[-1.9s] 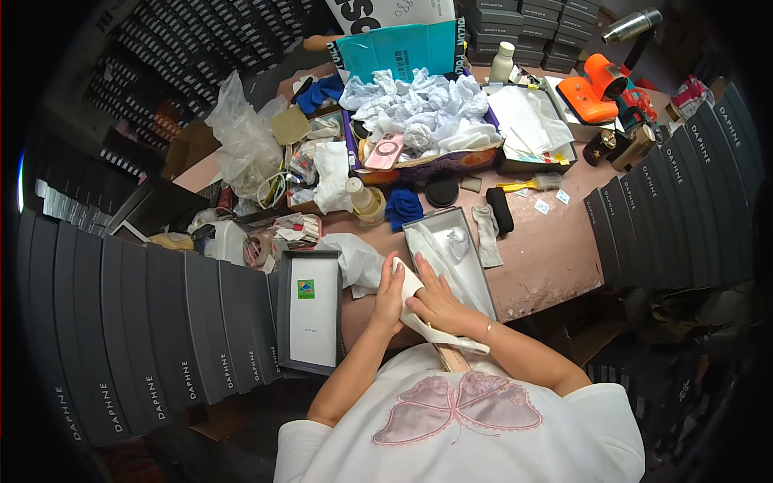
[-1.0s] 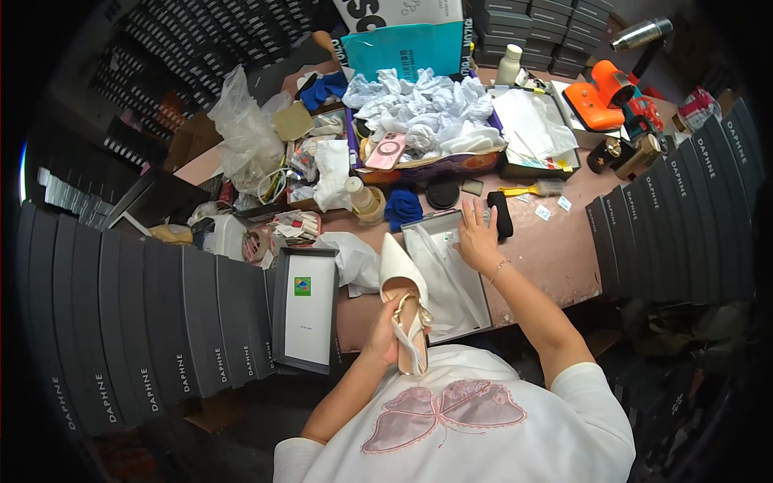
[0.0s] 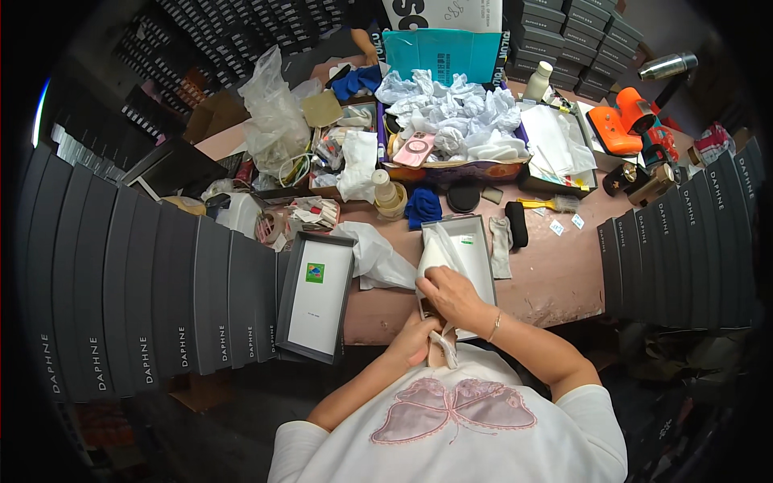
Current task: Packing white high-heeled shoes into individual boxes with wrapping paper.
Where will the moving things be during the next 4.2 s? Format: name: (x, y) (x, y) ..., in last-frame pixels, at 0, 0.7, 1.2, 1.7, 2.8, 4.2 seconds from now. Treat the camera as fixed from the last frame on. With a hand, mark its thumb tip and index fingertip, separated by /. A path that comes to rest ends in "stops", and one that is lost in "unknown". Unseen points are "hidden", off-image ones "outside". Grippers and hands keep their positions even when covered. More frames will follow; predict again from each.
white slingback high-heeled shoe: (435, 290) (437, 293) (396, 251) stops
crumpled white paper wad: (452, 269) (435, 291) (378, 257) hidden hidden hidden
translucent white shoe wrapper: (463, 254) (463, 254) (448, 266) (428, 277) (440, 272) (426, 267)
left hand: (439, 326)/(443, 301) (440, 329)/(438, 297) (386, 282)/(364, 266) (400, 267)/(397, 255) (394, 281)/(418, 277) (339, 223)/(358, 212)
right hand: (432, 300)/(426, 291) (437, 288)/(436, 242) (450, 300)/(461, 276) (451, 320)/(451, 285) (452, 288)/(445, 278) (486, 312)/(479, 288)

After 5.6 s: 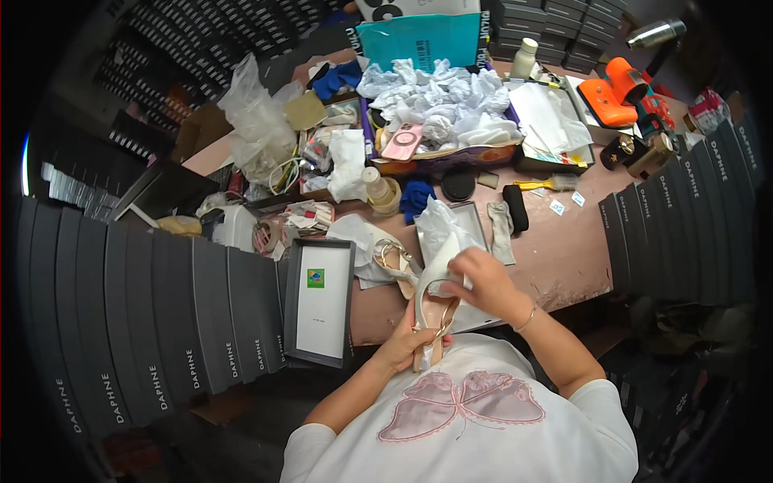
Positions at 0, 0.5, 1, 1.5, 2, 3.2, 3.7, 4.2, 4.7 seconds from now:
white slingback high-heeled shoe: (435, 299) (409, 295) (417, 290) (415, 307) (423, 308) (419, 317) (413, 300) (419, 295) (457, 287)
crumpled white paper wad: (442, 287) (454, 249) (461, 255) (461, 255) (461, 255) (461, 255) (461, 245) (422, 289) (462, 274)
left hand: (439, 329)/(431, 291) (424, 314)/(402, 291) (404, 298)/(407, 284) (389, 256)/(391, 252) (401, 247)/(409, 238) (401, 268)/(399, 256) (414, 309)/(406, 292) (422, 316)/(410, 287) (448, 301)/(439, 281)
right hand: (448, 283)/(454, 265) (458, 258)/(464, 258) (399, 281)/(406, 282) (387, 294)/(400, 304) (433, 306)/(419, 289) (432, 332)/(416, 320) (461, 262)/(459, 248) (426, 294)/(421, 277) (458, 272)/(464, 237)

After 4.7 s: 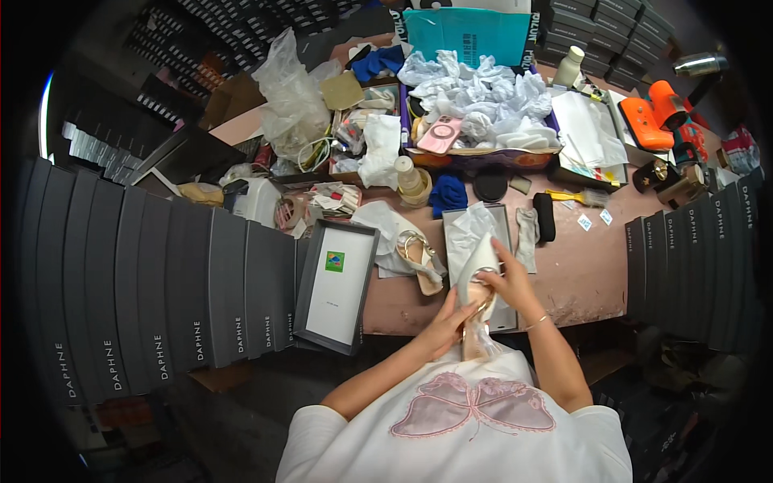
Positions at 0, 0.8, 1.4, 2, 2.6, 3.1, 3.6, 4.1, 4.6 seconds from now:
white slingback high-heeled shoe: (415, 251) (434, 272) (432, 280) (441, 282) (450, 308) (446, 314) (458, 323) (461, 311) (464, 308)
white slingback high-heeled shoe: (478, 290) (479, 260) stops
crumpled white paper wad: (484, 277) (477, 259) stops
left hand: (467, 303)/(460, 280) (411, 287)/(429, 289) (411, 297)/(429, 311) (414, 298)/(436, 302) (453, 324)/(456, 286) (452, 326)/(455, 298) (450, 299)/(464, 299) (439, 292)/(454, 298) (447, 282)/(465, 292)
right hand: (480, 274)/(492, 239) (450, 331)/(450, 308) (439, 349)/(440, 331) (440, 347)/(445, 330) (498, 275)/(487, 277) (490, 276)/(478, 273) (487, 277)/(482, 258) (512, 224)/(520, 217) (537, 241)/(538, 243)

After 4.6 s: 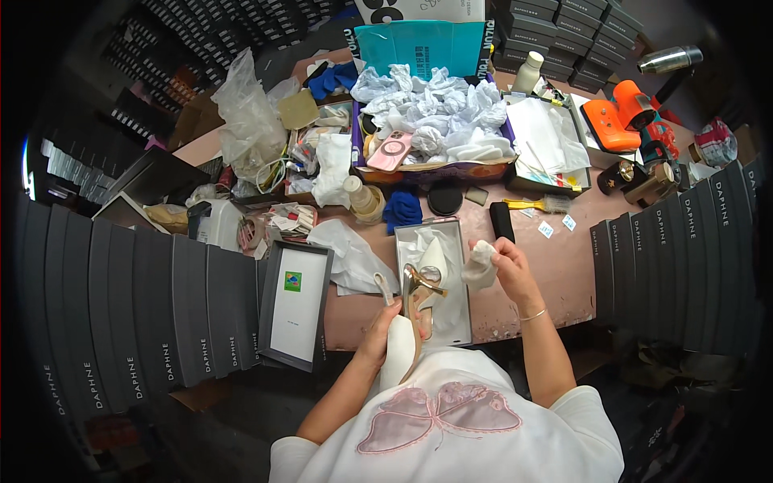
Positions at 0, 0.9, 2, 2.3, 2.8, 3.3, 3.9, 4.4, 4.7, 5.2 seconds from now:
white slingback high-heeled shoe: (403, 328) (398, 339) (396, 340) (401, 344) (400, 345) (389, 338) (395, 343) (360, 325) (372, 338) (382, 342)
off-white wiping cloth: (479, 263) (416, 332) (431, 318) (412, 304) (439, 299) (460, 318) (428, 337) (439, 321) (422, 342) (417, 347)
left hand: (396, 300)/(416, 308) (393, 307)/(414, 309) (391, 308)/(412, 323) (398, 311)/(417, 321) (397, 313)/(419, 315) (383, 314)/(401, 307) (391, 339)/(402, 311) (342, 287)/(364, 283) (354, 309)/(375, 301) (374, 315)/(393, 303)
right hand: (488, 254)/(490, 256) (408, 324)/(408, 314) (436, 302)/(435, 298) (411, 310)/(408, 304) (435, 259)/(434, 261) (461, 280)/(459, 278) (424, 316)/(423, 312) (442, 305)/(442, 300) (424, 334)/(423, 327) (406, 339)/(407, 331)

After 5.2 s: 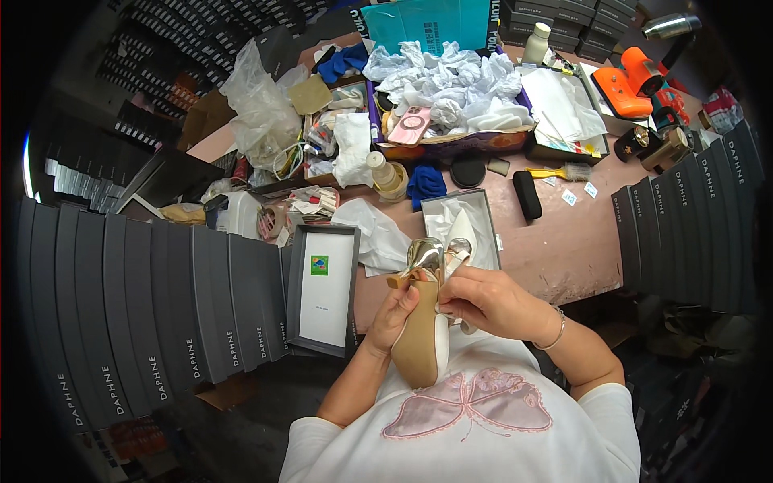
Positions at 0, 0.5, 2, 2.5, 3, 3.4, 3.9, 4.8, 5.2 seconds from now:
white slingback high-heeled shoe: (420, 316) (418, 315) (410, 297) (403, 297) (374, 292) (380, 303) (386, 307) (406, 308) (468, 292)
off-white wiping cloth: (459, 316) (453, 313) (457, 335) (484, 314) (398, 177) (393, 180) (449, 180) (452, 301) (481, 352)
small clear plastic bottle: (383, 171) (383, 171) (383, 171) (383, 171) (383, 171) (380, 173) (424, 162) (384, 172) (384, 172)
left hand: (410, 288)/(428, 275) (409, 284)/(424, 272) (409, 308)/(430, 300) (395, 307)/(425, 298) (369, 292)/(394, 285) (377, 307)/(401, 303) (367, 310)/(408, 312) (417, 344)/(428, 313) (464, 325)/(467, 294)
right hand: (447, 309)/(448, 300) (446, 300)/(447, 292) (474, 371)/(471, 359) (476, 310)/(476, 308) (387, 164)/(389, 158) (386, 174)/(381, 158) (457, 156)/(468, 151) (457, 272)/(455, 268) (480, 352)/(479, 340)

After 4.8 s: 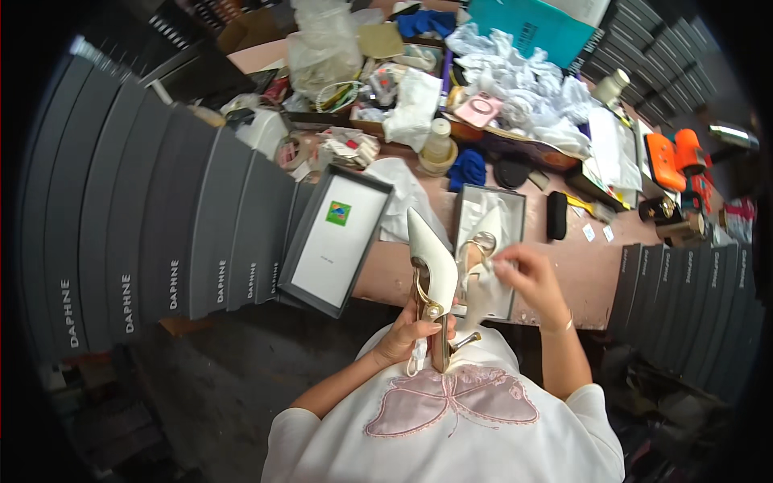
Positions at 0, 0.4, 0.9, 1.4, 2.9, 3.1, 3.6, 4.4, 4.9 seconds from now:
white slingback high-heeled shoe: (434, 287) (496, 290) (490, 296) (484, 297) (475, 293) (467, 292) stops
off-white wiping cloth: (481, 293) (499, 352) (492, 345) (486, 344) (482, 345) (477, 337) (476, 331) (473, 337) (479, 347)
left hand: (436, 327)/(452, 298) (486, 321)/(491, 290) (476, 324)/(489, 301) (470, 326)/(486, 306) (469, 325)/(481, 314) (461, 323)/(475, 313) (458, 320)/(470, 320) (467, 323)/(477, 294) (468, 319)/(476, 295)
right hand: (495, 267)/(493, 262) (498, 352)/(500, 340) (493, 344)/(501, 328) (485, 347)/(492, 335) (480, 344)/(488, 332) (479, 348)/(484, 328) (475, 345)/(479, 327) (473, 346)/(478, 335) (478, 342)/(484, 333)

